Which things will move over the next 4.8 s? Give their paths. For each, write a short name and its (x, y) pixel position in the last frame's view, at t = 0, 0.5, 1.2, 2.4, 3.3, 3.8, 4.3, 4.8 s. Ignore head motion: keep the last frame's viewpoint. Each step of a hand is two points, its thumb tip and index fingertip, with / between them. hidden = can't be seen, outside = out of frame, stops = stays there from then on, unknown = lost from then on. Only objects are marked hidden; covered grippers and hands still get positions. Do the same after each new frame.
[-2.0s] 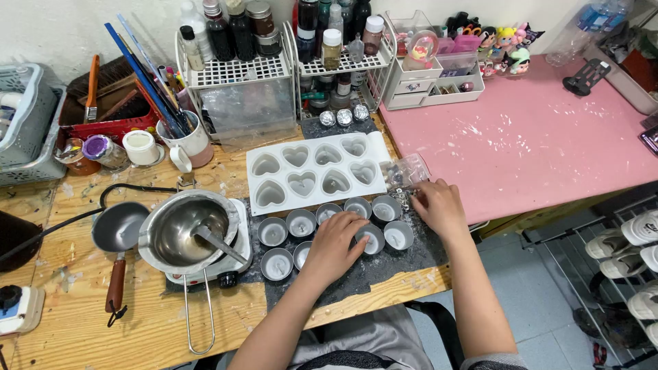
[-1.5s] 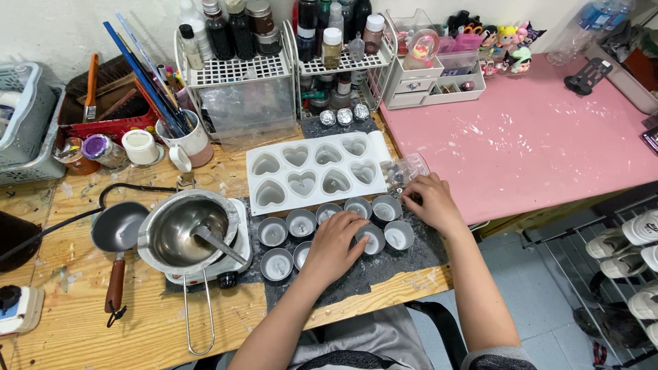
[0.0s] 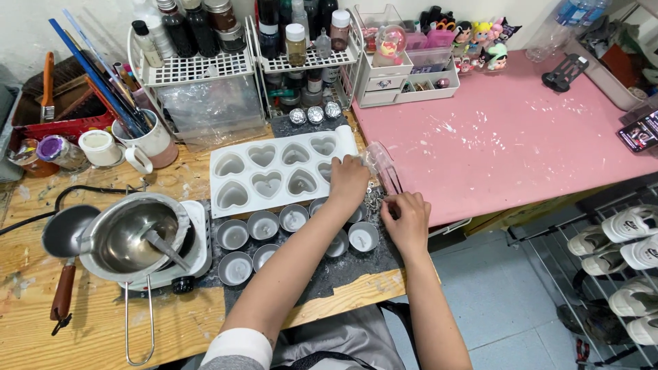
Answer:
candle wick with metal tab: hidden hidden (389, 201) (292, 224) (281, 219) (280, 215) stops
left hand: (360, 178)/(359, 179) (376, 196)/(378, 188) (334, 205)/(334, 204) (281, 232)/(279, 223) (283, 221)/(282, 213) (283, 221)/(280, 209) (282, 219)/(278, 211) (279, 218)/(275, 207)
right hand: (384, 205)/(387, 202) (391, 198)/(393, 196) (388, 207)/(389, 199) (303, 229)/(304, 219) (283, 229)/(283, 210) (282, 217)/(283, 207) (286, 213)/(283, 204) (287, 213)/(284, 204)

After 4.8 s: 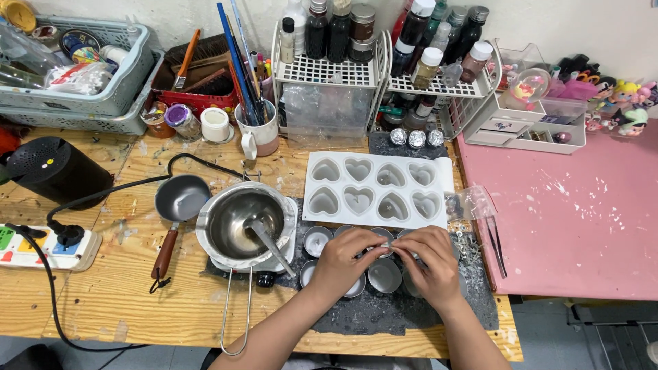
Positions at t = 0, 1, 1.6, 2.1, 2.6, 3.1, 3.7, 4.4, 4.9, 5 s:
candle wick with metal tab: (389, 245) (401, 226) hidden hidden (358, 172) stops
candle wick with metal tab: hidden hidden hidden hidden hidden hidden (481, 279) (390, 322) (397, 311) (396, 311)
left hand: (385, 251)/(383, 239) (381, 254)/(374, 232) (380, 249)/(358, 222) (380, 247)/(359, 223) (378, 247)/(359, 222) (398, 273)/(398, 252) (433, 298)/(437, 274) (383, 329)/(385, 322) (356, 299)/(361, 301) (356, 295)/(363, 299)
right hand: (395, 249)/(397, 241) (408, 229)/(409, 223) (364, 169)/(365, 164) (362, 170)/(363, 166) (380, 165)/(380, 157) (481, 260)/(483, 249) (480, 288)/(483, 280) (391, 329)/(394, 331) (412, 317)/(403, 325) (406, 315)/(396, 323)

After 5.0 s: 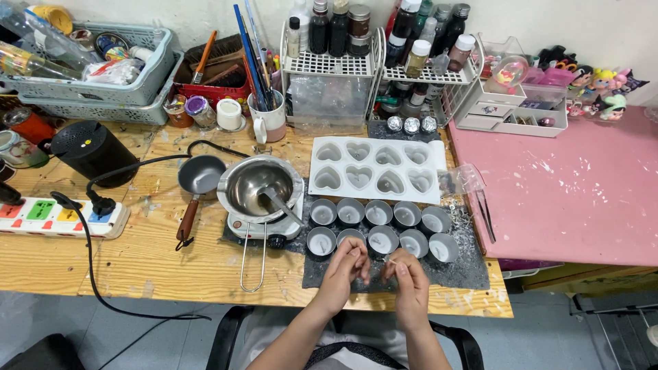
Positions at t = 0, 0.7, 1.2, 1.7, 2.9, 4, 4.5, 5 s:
candle wick with metal tab: (393, 262) (379, 253) (379, 244) (376, 228) hidden hidden (329, 179) (329, 179)
left hand: (358, 249)/(364, 254) (373, 252)/(375, 251) (371, 241)/(371, 245) (356, 227)/(360, 233) (354, 240)/(352, 256) (354, 238)/(353, 255) (356, 228)/(361, 241) (357, 188)/(357, 185)
right hand: (402, 265)/(393, 273) (381, 260)/(385, 252) (384, 249)/(387, 241) (382, 232)/(384, 223) (327, 174)/(329, 171) (331, 177)/(331, 174) (368, 194)/(365, 185) (402, 235)/(400, 227)

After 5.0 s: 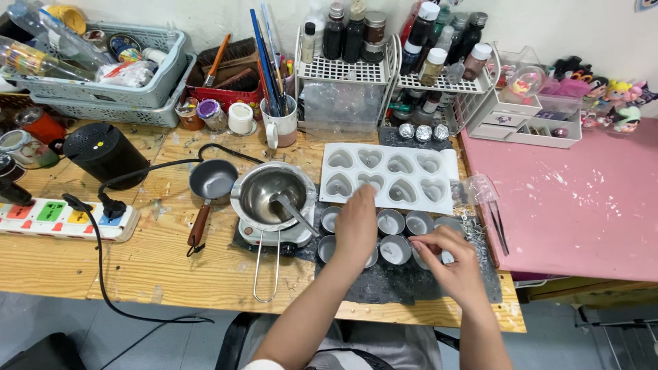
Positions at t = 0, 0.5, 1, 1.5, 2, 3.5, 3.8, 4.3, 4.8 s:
candle wick with metal tab: (410, 239) (432, 229) (414, 235) (412, 245) (414, 246) (346, 153) (339, 154) stops
left hand: (370, 197)/(369, 195) (391, 198)/(387, 167) (418, 248)/(420, 215) (409, 251)/(411, 241) (406, 252)/(407, 243) (389, 245)/(386, 239) (384, 248)/(382, 247) stops
right hand: (417, 247)/(415, 239) (432, 241)/(432, 231) (426, 239)/(426, 235) (420, 253)/(420, 244) (423, 251)/(426, 244) (351, 151)/(353, 148) (340, 152)/(342, 149) stops

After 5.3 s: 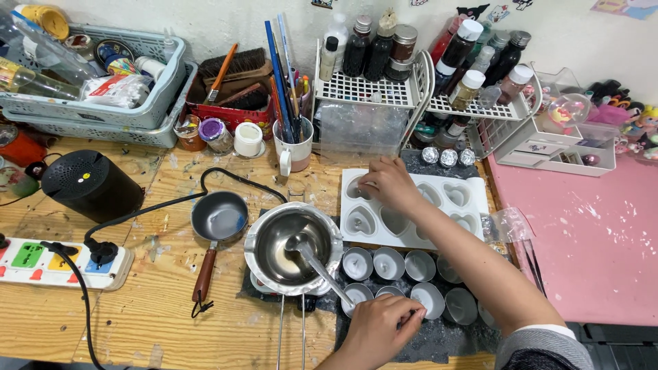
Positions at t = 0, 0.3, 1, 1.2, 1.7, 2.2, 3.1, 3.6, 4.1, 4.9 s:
left hand: (420, 316)/(419, 313) (421, 315)/(419, 310) (422, 338)/(422, 326) (424, 329)/(420, 312) (387, 226)/(385, 224) (385, 223)/(385, 222) (395, 238)/(399, 228) (437, 310)/(438, 293) (468, 246)/(470, 244) (459, 226)/(457, 226)
right hand: (362, 189)/(363, 185) (406, 188)/(407, 182) (517, 334)/(509, 326) (508, 335)/(509, 327) (515, 335)/(518, 326) (516, 332)/(516, 324) (519, 330)/(520, 323) (514, 240)/(535, 228) (530, 230)/(536, 226) (525, 231)/(532, 225)

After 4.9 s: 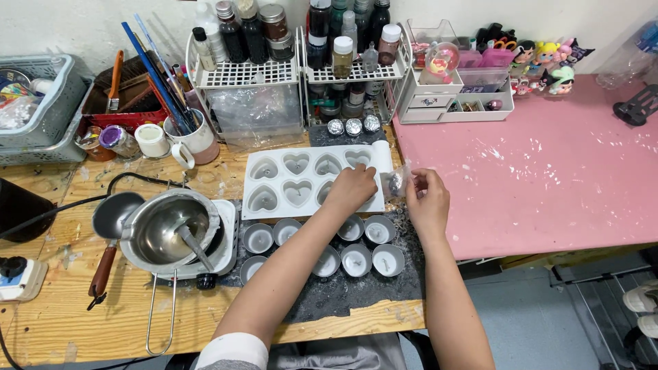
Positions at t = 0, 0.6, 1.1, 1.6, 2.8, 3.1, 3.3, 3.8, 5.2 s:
small clear plastic bag of wick tabs: (397, 182) (397, 182) (397, 182) (396, 182) (395, 181) (396, 180) (407, 178) (309, 278) (285, 290)
left hand: (364, 188)/(363, 189) (354, 180)/(356, 179) (356, 182)/(357, 181) (360, 188)/(358, 185) (357, 181)/(357, 183) (353, 179)/(355, 176) (349, 184)/(350, 179) (312, 292)/(325, 271) (297, 307)/(296, 296)
right hand: (409, 181)/(414, 173) (407, 180)/(413, 173) (407, 179)/(413, 172) (409, 180)/(414, 171) (409, 179)/(413, 171) (413, 178)/(415, 169) (420, 175)/(420, 169) (325, 294)/(323, 290) (305, 311)/(304, 302)

